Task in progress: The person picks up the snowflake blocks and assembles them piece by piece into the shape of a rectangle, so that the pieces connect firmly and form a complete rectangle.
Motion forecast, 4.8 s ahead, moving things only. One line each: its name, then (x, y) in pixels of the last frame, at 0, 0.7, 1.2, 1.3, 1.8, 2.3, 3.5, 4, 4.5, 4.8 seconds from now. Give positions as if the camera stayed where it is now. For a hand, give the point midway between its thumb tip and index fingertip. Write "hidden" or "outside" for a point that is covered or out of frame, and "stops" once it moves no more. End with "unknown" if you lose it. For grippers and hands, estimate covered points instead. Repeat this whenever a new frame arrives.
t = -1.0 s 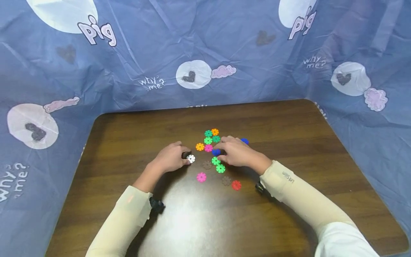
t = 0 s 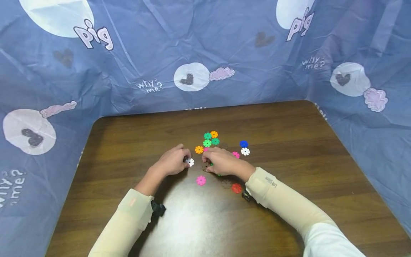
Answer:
white snowflake block: (190, 162) (194, 164) (200, 158) (201, 157) (202, 155) (203, 156) (210, 165) (209, 165) (207, 167) (210, 171)
brown snowflake block: (205, 166) (206, 164) (209, 156) (208, 155) (209, 153) (209, 154) (209, 158) (209, 158) hidden hidden
left hand: (189, 161) (192, 160) (199, 156) (200, 155) (201, 153) (202, 155) (210, 156) (208, 157) (208, 158) (210, 161)
right hand: (204, 165) (205, 163) (207, 154) (207, 152) (208, 151) (207, 153) (205, 153) (213, 159) stops

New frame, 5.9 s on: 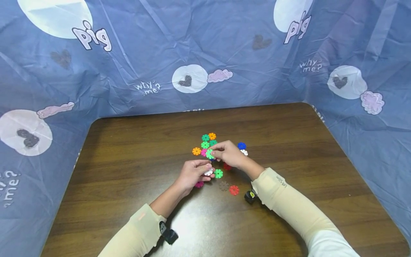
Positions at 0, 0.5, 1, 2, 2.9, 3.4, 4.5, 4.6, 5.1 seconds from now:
light green snowflake block: (210, 153) (210, 157) (212, 159) (210, 158) (207, 158) (209, 159) (208, 161) stops
brown snowflake block: hidden hidden hidden hidden (221, 157) (213, 146) (210, 153) stops
right hand: (207, 151) (207, 153) (208, 155) (206, 154) (218, 154) (209, 145) (206, 150) stops

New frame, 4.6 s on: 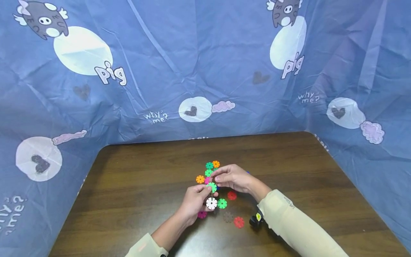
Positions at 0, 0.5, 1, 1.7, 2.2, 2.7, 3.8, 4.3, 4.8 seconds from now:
red snowflake block: (232, 196) (232, 196) (232, 196) (232, 196) (232, 196) (232, 196) (232, 196) (231, 186) (221, 174)
left hand: (212, 185) (213, 187) (213, 187) (214, 186) (214, 187) (212, 179) stops
right hand: (210, 175) (210, 173) (209, 172) (209, 176) (209, 178) (206, 175) (228, 186) (228, 187) (219, 174)

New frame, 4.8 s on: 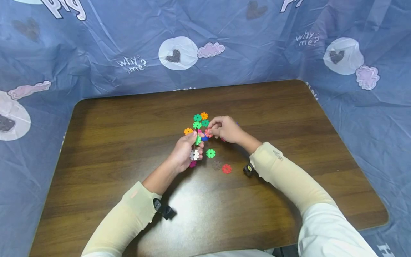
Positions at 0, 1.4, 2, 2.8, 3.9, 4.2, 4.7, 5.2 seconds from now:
red snowflake block: (209, 132) (200, 130) (201, 130) (199, 132) (195, 132) (196, 131) (198, 132) (200, 133)
brown snowflake block: hidden hidden hidden hidden (214, 128) (207, 121) (203, 124) (201, 125)
right hand: (207, 131) (198, 128) (199, 128) (198, 130) (211, 128) (204, 124) (201, 123) (200, 124)

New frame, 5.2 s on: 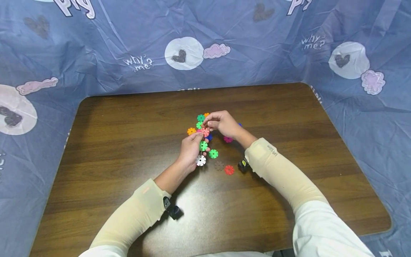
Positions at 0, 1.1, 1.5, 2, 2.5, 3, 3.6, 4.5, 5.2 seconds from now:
white snowflake block: (201, 161) (203, 160) (202, 165) (202, 165) (200, 168) (200, 168) (199, 169) (201, 172) (202, 176)
brown snowflake block: (202, 153) (203, 154) (203, 158) (203, 158) (200, 161) (200, 161) (200, 162) (202, 165) (202, 168)
light green snowflake block: (204, 146) (204, 147) (203, 150) (204, 150) (200, 153) (202, 153) (202, 154) (204, 158) (203, 161)
brown snowflake block: (204, 140) (205, 140) (204, 143) (204, 143) (202, 146) (203, 146) hidden hidden (204, 154)
red snowflake block: (205, 133) (205, 134) (205, 137) (205, 137) (203, 139) (205, 140) (205, 141) (206, 145) (205, 147)
brown snowflake block: (205, 125) (204, 126) (203, 129) (204, 131) (203, 133) (205, 133) (206, 135) (207, 137) (205, 140)
blue snowflake block: (210, 138) (210, 138) (210, 138) (210, 134) (211, 129) (209, 124) (208, 126) (209, 130) (205, 132)
left hand: (203, 134) (203, 134) (205, 135) (206, 136) (204, 140) (205, 141) (206, 141) (207, 144) (208, 134)
right hand: (203, 124) (200, 124) (199, 127) (204, 135) (206, 131) (206, 121) (204, 123) (204, 128) (204, 128)

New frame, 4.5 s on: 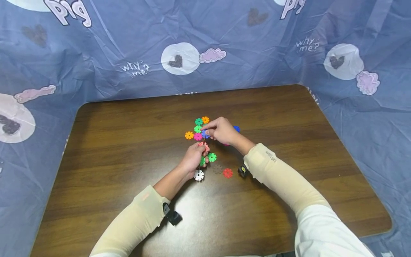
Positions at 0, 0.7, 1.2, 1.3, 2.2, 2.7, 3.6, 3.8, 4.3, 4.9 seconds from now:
magenta snowflake block: (227, 144) (227, 144) (226, 140) (226, 140) (227, 140) (227, 140) (227, 140) (224, 140) (209, 135) (206, 138)
left hand: (205, 147) (205, 137) (204, 138) stops
right hand: (202, 131) (202, 131) (221, 141) (222, 142) (223, 141) (223, 141) (223, 142) (220, 139) (209, 136) (206, 138)

